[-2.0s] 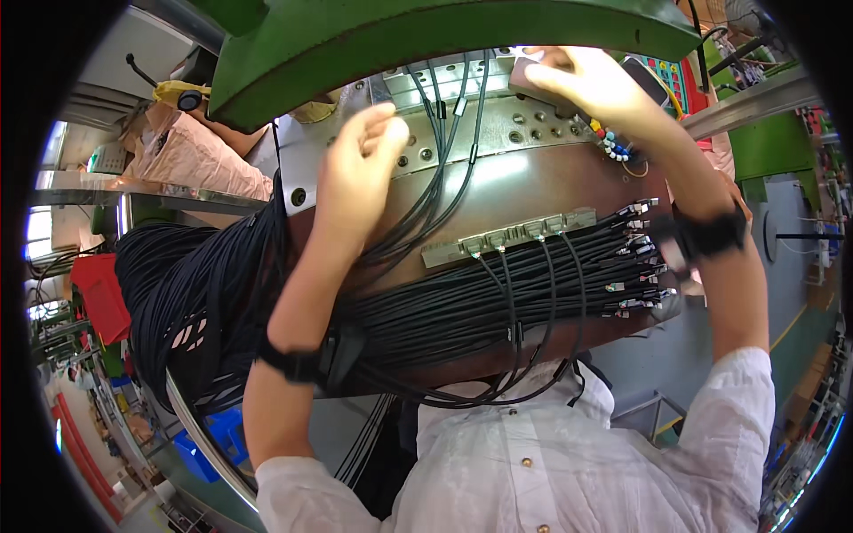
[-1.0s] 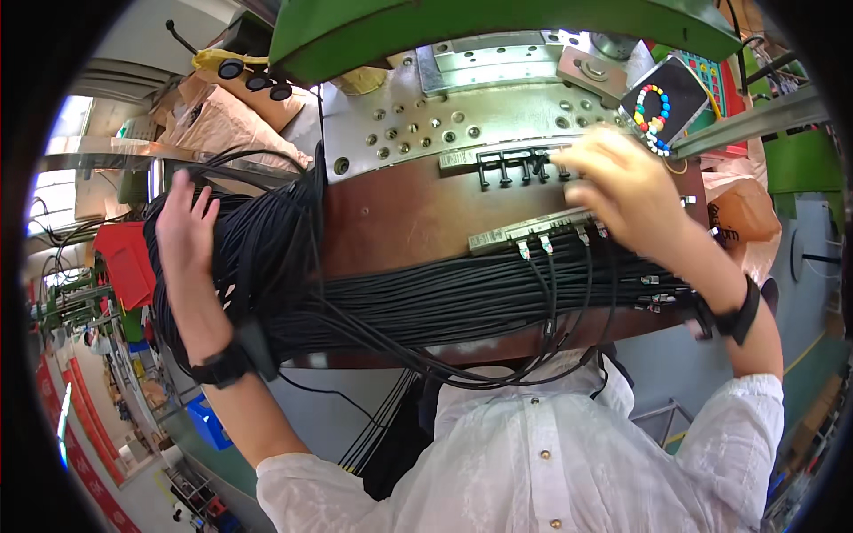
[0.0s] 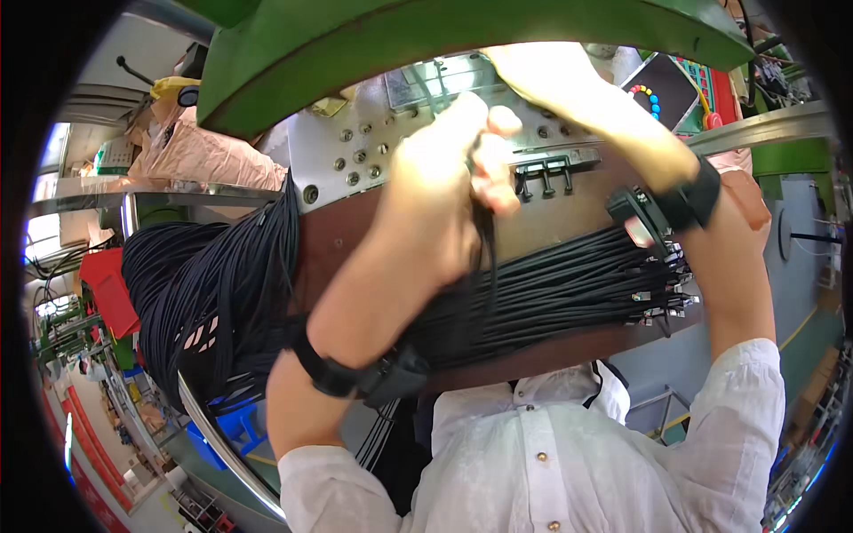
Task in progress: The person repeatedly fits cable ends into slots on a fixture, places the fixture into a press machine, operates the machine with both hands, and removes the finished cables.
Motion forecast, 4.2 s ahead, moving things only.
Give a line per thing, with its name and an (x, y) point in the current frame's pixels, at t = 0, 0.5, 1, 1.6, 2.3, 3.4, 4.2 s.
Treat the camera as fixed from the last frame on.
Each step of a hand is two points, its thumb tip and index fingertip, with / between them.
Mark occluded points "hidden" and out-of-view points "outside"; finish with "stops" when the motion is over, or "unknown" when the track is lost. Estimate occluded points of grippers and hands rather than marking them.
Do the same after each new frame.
black plastic molding runner: (536, 177) (536, 177) (536, 177) (536, 177) (536, 177) hidden (746, 226)
bunch of black cables: (480, 200) (473, 143) (470, 148) (481, 161) stops
left hand: (451, 103)/(496, 128) (407, 76)/(411, 70) (392, 88)/(423, 48) (407, 79)/(398, 68) (403, 390)/(397, 373) (622, 352)/(610, 280) (410, 297)/(408, 294)
right hand: (482, 57)/(475, 50) (497, 54)/(495, 47) (516, 67)/(522, 63) (509, 65)/(518, 52) (652, 318)/(667, 294) (592, 151)/(574, 108) (744, 243)/(747, 232)

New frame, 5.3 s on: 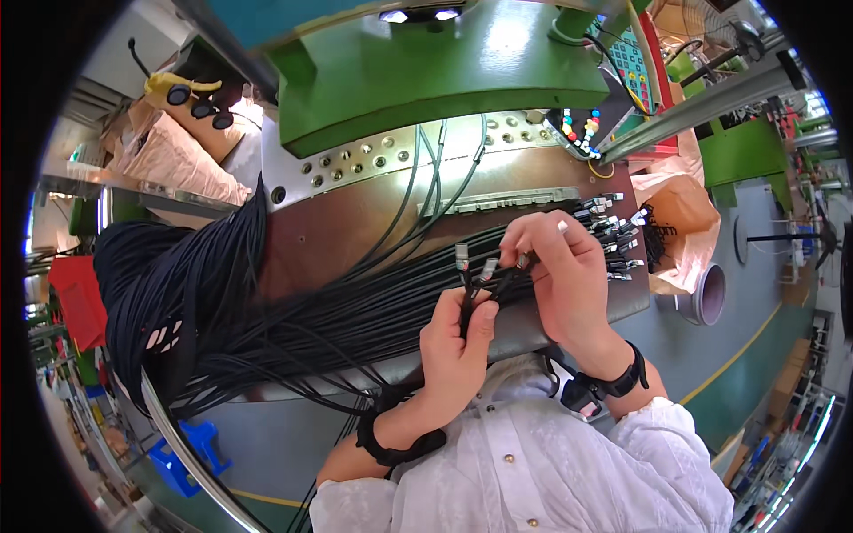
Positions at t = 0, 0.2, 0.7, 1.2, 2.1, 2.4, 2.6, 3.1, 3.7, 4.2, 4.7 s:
slotted metal fixture bar: (507, 201) (507, 201) (483, 223) (470, 241) (473, 241) (467, 238) (467, 240) (480, 236) stops
bunch of black cables: (439, 173) (439, 173) (439, 173) (439, 173) (439, 173) (439, 173) (439, 173) (439, 173) (439, 173) (433, 162) (471, 152)
bunch of black cables: (482, 286) (473, 287) (457, 278) (430, 289) (480, 289) (470, 288) (491, 287) (503, 276) (516, 274) (511, 288) (511, 288)
left hand: (480, 301)/(480, 298) (476, 302)/(474, 296) (447, 291)/(477, 297) (428, 300)/(461, 309) (438, 282)/(469, 289) (450, 284)/(482, 299) (486, 305)/(512, 336) (504, 292)/(527, 321) (541, 318)/(530, 347) (398, 78)/(437, 95) (434, 89)/(476, 106)
right hand: (545, 221)/(503, 210) (504, 242)/(475, 237) (500, 218)/(498, 195) (479, 245)/(473, 231) (495, 243)/(495, 229) (499, 243)/(491, 231) (514, 244)/(504, 236) (529, 224)/(526, 218) (543, 225)/(539, 213) (529, 147)/(513, 132) (487, 81)/(490, 87)

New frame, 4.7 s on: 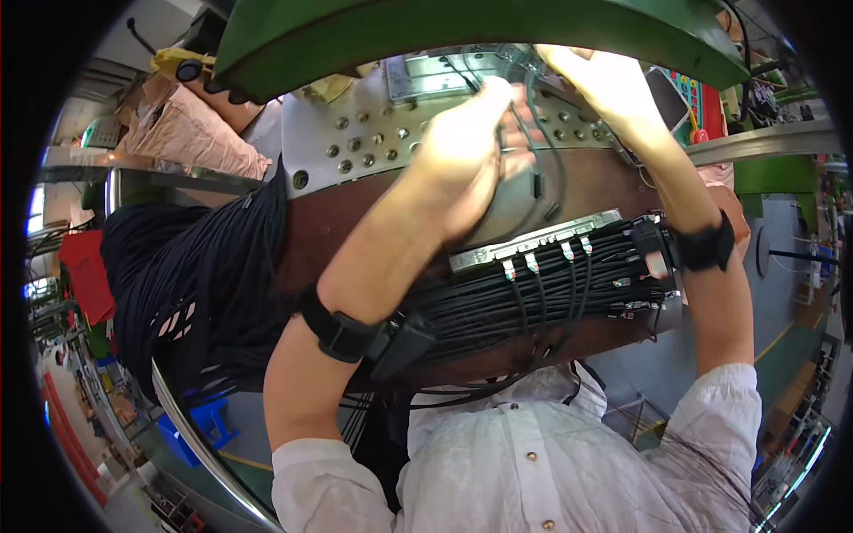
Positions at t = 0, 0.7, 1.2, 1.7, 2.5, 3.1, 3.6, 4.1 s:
slotted metal fixture bar: (536, 240) (517, 246) hidden hidden hidden hidden hidden hidden
slotted metal fixture bar: (498, 59) (504, 164) stops
bunch of black cables: (517, 140) (201, 172) hidden hidden hidden hidden hidden hidden
bunch of black cables: (552, 296) (544, 299) (464, 135) (472, 135) stops
left hand: (488, 69)/(531, 93) (158, 209)/(172, 205) (467, 46)/(500, 71) (437, 60)/(438, 38) (444, 73)/(435, 40) (431, 75)/(407, 65) (436, 65)/(418, 39) (386, 375)/(374, 357)
right hand: (543, 66)/(544, 72) (559, 234)/(545, 205) (509, 45)/(508, 42) (518, 67)/(508, 51) (518, 66)/(525, 50) (520, 60)/(531, 49) (527, 64)/(535, 44) (623, 330)/(635, 304)

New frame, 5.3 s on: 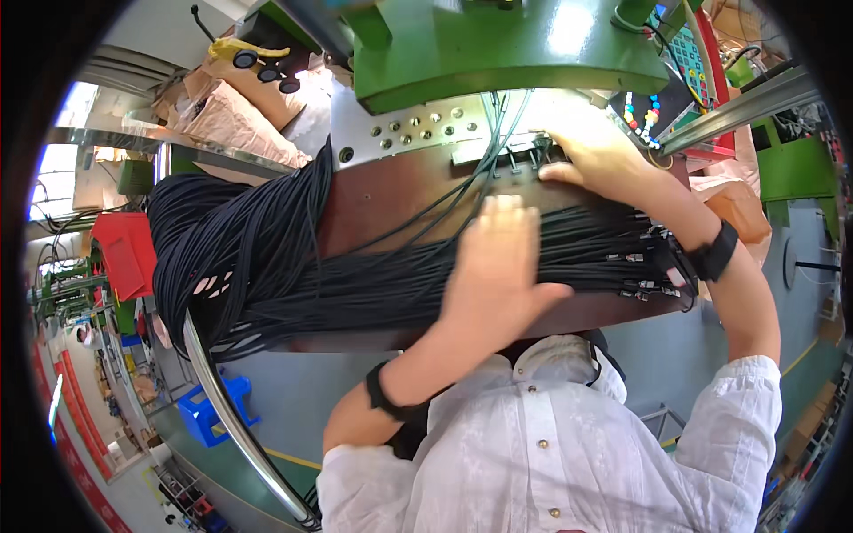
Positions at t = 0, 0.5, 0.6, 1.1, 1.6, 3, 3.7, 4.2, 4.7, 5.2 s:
slotted metal fixture bar: (513, 144) (563, 176) (563, 176) (563, 176) (563, 176) (516, 223) (523, 220) (545, 212) (543, 215) (542, 218)
black plastic molding runner: (517, 161) (690, 189) (729, 200) hidden hidden hidden hidden hidden hidden hidden
bunch of black cables: hidden hidden hidden (652, 233) (532, 248) (500, 256) (508, 250) (556, 261) (539, 262) (559, 258)
left hand: (557, 288)/(530, 215) (420, 252)/(411, 228) (406, 245)/(403, 232) (663, 256)/(653, 277) (543, 263)/(559, 267) (502, 257)/(530, 283) (490, 240)/(519, 266) (558, 276)/(546, 302) (510, 260)/(537, 287) (570, 265)/(571, 306)
right hand: (552, 170)/(546, 135) (697, 203)/(708, 187) (734, 229)/(744, 218) (630, 300)/(628, 283) (557, 242)/(538, 241) (547, 230)/(536, 220) (562, 229)/(538, 220) (568, 268)/(560, 250) (592, 215)/(586, 209) (592, 219)/(582, 206)

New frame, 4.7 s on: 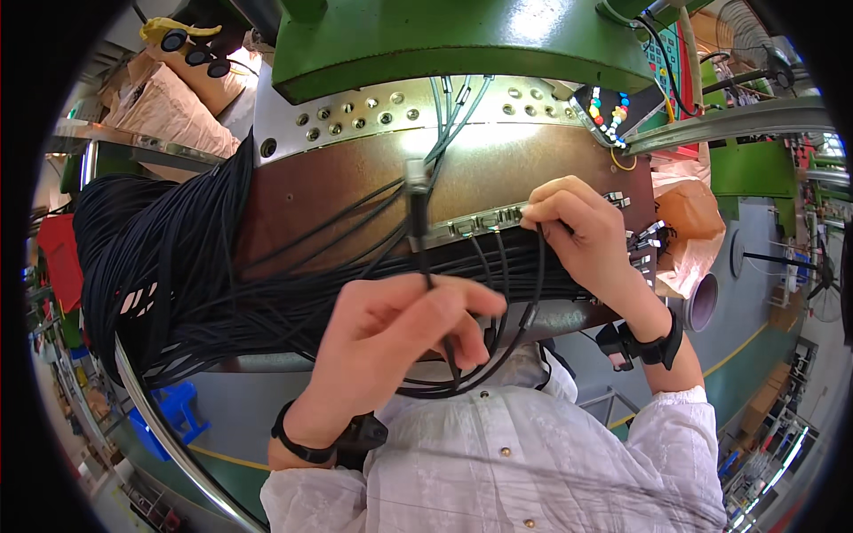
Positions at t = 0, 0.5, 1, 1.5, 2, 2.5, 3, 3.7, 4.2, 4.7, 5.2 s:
slotted metal fixture bar: (493, 220) (492, 225) (507, 214) (502, 223) (508, 221) (504, 226) (493, 225) (493, 225) (428, 170) hidden hidden
black plastic molding runner: hidden hidden hidden hidden hidden hidden hidden (478, 157) (484, 168) (491, 180) (491, 180)
bunch of black cables: (449, 123) (449, 123) (449, 123) (449, 123) (449, 123) (449, 123) (461, 103) (166, 274) hidden hidden hidden
bunch of black cables: (486, 270) (508, 265) (515, 263) (506, 276) (508, 285) (511, 289) (512, 283) (512, 283) (472, 266) (410, 131) (437, 123)
left hand: (458, 287)/(488, 313) (526, 285)/(525, 328) (552, 270)/(537, 277) (546, 324)/(547, 305) (457, 246)/(465, 232) (451, 246)/(458, 237) (458, 43)/(486, 62) (73, 230)/(87, 239) (489, 257)/(502, 284) (443, 22)/(461, 44) (420, 50)/(426, 19)
right hand: (548, 221)/(543, 216) (550, 227)/(539, 214) (607, 214)/(603, 182) (578, 264)/(573, 242) (551, 234)/(560, 220) (559, 231)/(566, 227) (524, 27)/(531, 33) (508, 162)/(508, 135) (494, 173)/(479, 147) (503, 26)/(491, 33) (499, 60)/(484, 45)

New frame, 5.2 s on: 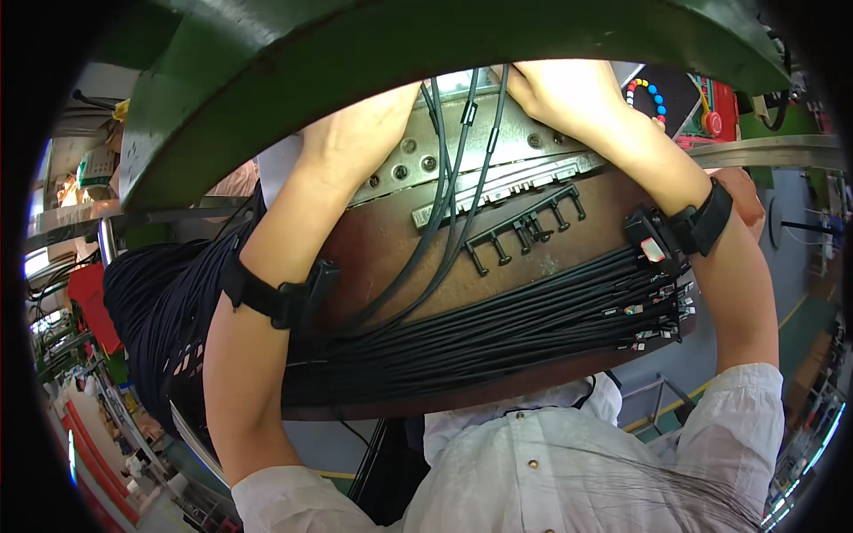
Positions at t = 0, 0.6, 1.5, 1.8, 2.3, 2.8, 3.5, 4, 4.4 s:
slotted metal fixture bar: (507, 185) (507, 185) (507, 185) (507, 185) (507, 185) (507, 185) (520, 181) stops
black plastic molding runner: (526, 229) (526, 229) (526, 229) (526, 229) (526, 229) (726, 222) hidden hidden hidden
bunch of black cables: hidden hidden hidden hidden hidden hidden (512, 272) (610, 302) (506, 322)
left hand: (425, 74)/(422, 37) (416, 77)/(390, 53) (389, 381)/(383, 364) (394, 377)/(381, 360) (473, 453)/(476, 406) (386, 348)/(374, 313) (445, 322)/(425, 334) (607, 325)/(610, 347) (513, 340)/(536, 337)
right hand: (516, 70)/(496, 54) (516, 65)/(507, 43) (637, 325)/(638, 304) (625, 322)/(632, 302) (625, 403)/(616, 379) (716, 235)/(719, 212) (569, 184)/(565, 154) (617, 324)/(593, 312) (570, 276)/(545, 245)

